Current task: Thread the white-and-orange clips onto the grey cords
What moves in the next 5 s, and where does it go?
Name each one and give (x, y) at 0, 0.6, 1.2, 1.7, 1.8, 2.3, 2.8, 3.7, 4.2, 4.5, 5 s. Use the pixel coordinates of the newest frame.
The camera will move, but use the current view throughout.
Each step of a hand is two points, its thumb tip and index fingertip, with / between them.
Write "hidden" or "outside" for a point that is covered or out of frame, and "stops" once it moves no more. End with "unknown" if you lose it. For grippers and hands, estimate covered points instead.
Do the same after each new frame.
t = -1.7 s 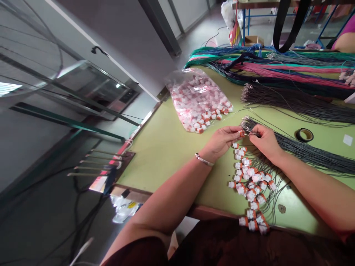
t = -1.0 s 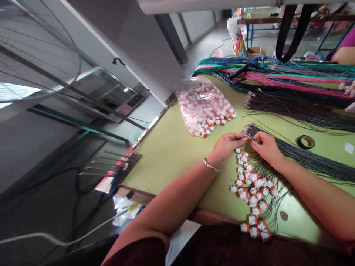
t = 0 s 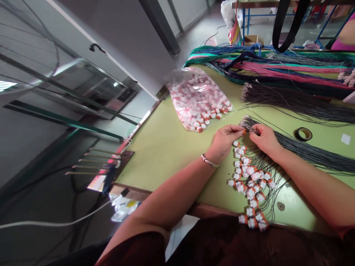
white-and-orange clip: (243, 132) (245, 134) (241, 145) (234, 139) (234, 139) (234, 139) hidden hidden hidden hidden hidden
white-and-orange clip: hidden hidden hidden hidden hidden (223, 122) (240, 132) (243, 135) (243, 135) (241, 134) (242, 140)
grey cord: hidden hidden (251, 126) (247, 130) (247, 130) (248, 131) (248, 132) (249, 132) (249, 133) (248, 132) hidden
left hand: (245, 133)/(242, 130) (248, 135)/(244, 133) (244, 144)/(246, 143) (219, 118)/(223, 117) (218, 119)/(223, 115) (223, 124)/(227, 123) (239, 134)/(240, 129) (243, 135)/(242, 133) (244, 136)/(243, 133) (243, 135)/(242, 132) (245, 143)/(245, 141)

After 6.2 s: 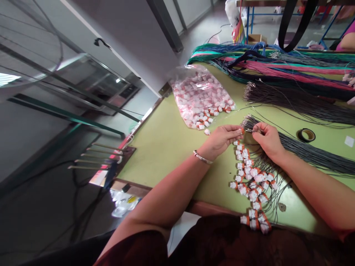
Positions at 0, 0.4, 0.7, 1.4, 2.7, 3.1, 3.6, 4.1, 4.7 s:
white-and-orange clip: (241, 132) (242, 133) (243, 135) (246, 135) (247, 158) hidden hidden hidden hidden
white-and-orange clip: (207, 132) (207, 132) (207, 132) (207, 132) (207, 132) (210, 131) (242, 132) (244, 135) (247, 137)
grey cord: hidden hidden hidden hidden (250, 129) (250, 132) (249, 133) (250, 136) (251, 137)
left hand: (242, 132)/(243, 129) (242, 132)/(244, 131) (244, 134)/(244, 133) (250, 136)/(247, 135) (246, 156)/(246, 155) (212, 132)/(213, 134) (242, 131)/(243, 131) (246, 135)/(244, 135) (249, 137)/(247, 136)
right hand: (253, 134)/(254, 134) (253, 134)/(254, 135) (253, 136)/(253, 136) (253, 135)/(252, 135) (250, 130)/(251, 133) (250, 134)/(253, 135) (251, 135)/(251, 137) (252, 138)/(251, 140) (251, 139)/(252, 141)

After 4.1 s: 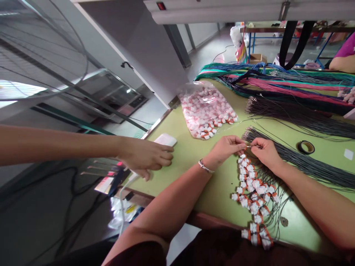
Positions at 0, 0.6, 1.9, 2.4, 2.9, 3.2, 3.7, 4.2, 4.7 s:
white-and-orange clip: hidden hidden hidden hidden hidden hidden (240, 138) (243, 141) (246, 145)
left hand: (248, 146)/(245, 146) (250, 148)/(248, 147) (227, 129)/(231, 130) unknown
right hand: (253, 149)/(252, 150) (252, 150)/(253, 152) (254, 141)/(252, 142) (251, 141)/(249, 144) (251, 144)/(250, 146) (251, 144)/(252, 145) (251, 143)/(250, 145) (252, 143)/(251, 147) (252, 148)/(251, 150)

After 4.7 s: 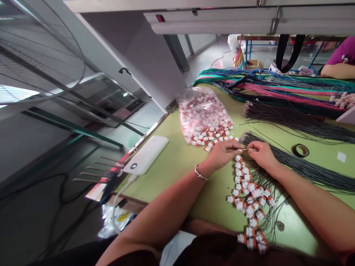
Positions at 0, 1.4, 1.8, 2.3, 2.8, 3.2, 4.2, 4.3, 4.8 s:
white-and-orange clip: hidden hidden hidden (229, 149) (232, 149) (242, 147) (245, 150) stops
left hand: (244, 152)/(243, 151) (239, 143)/(240, 146) (231, 140)/(236, 139) (226, 138)/(232, 139) (232, 151)/(236, 152) (242, 149)/(245, 143) (245, 151)/(244, 149) stops
right hand: (248, 152)/(247, 154) (248, 145)/(246, 146) (247, 146)/(246, 145) (247, 147)/(246, 147) (246, 149)/(247, 152) stops

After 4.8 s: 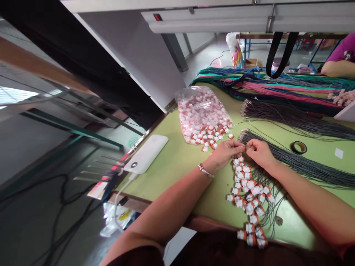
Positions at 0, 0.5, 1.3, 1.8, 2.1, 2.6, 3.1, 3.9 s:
white-and-orange clip: (244, 148) (243, 148) (236, 160) (234, 157) (234, 157) hidden hidden hidden
white-and-orange clip: (231, 136) (231, 136) (231, 136) (230, 135) (238, 143) (240, 144) (240, 144) (242, 147)
left hand: (246, 149)/(244, 149) (244, 148)/(242, 148) (239, 154)/(240, 156) (231, 137)/(235, 134) (239, 145)/(240, 142) (239, 146)/(240, 141) (239, 147)/(239, 143) (241, 148)/(240, 145)
right hand: (247, 150)/(248, 151) (247, 151)/(247, 152) (248, 143)/(248, 144) (248, 144)/(248, 145) (249, 144)/(250, 146) (246, 145)/(246, 149) stops

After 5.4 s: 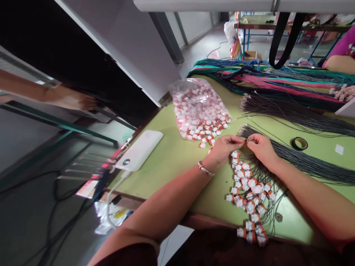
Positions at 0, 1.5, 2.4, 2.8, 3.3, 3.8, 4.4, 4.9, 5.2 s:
white-and-orange clip: hidden hidden (222, 137) (235, 140) (238, 143) (239, 144) (242, 146) stops
left hand: (245, 146)/(241, 143) (244, 148)/(240, 146) (217, 146)/(219, 146) (238, 142)/(234, 141) (241, 137)/(239, 145) (243, 137)/(238, 147) (244, 144)/(241, 151) stops

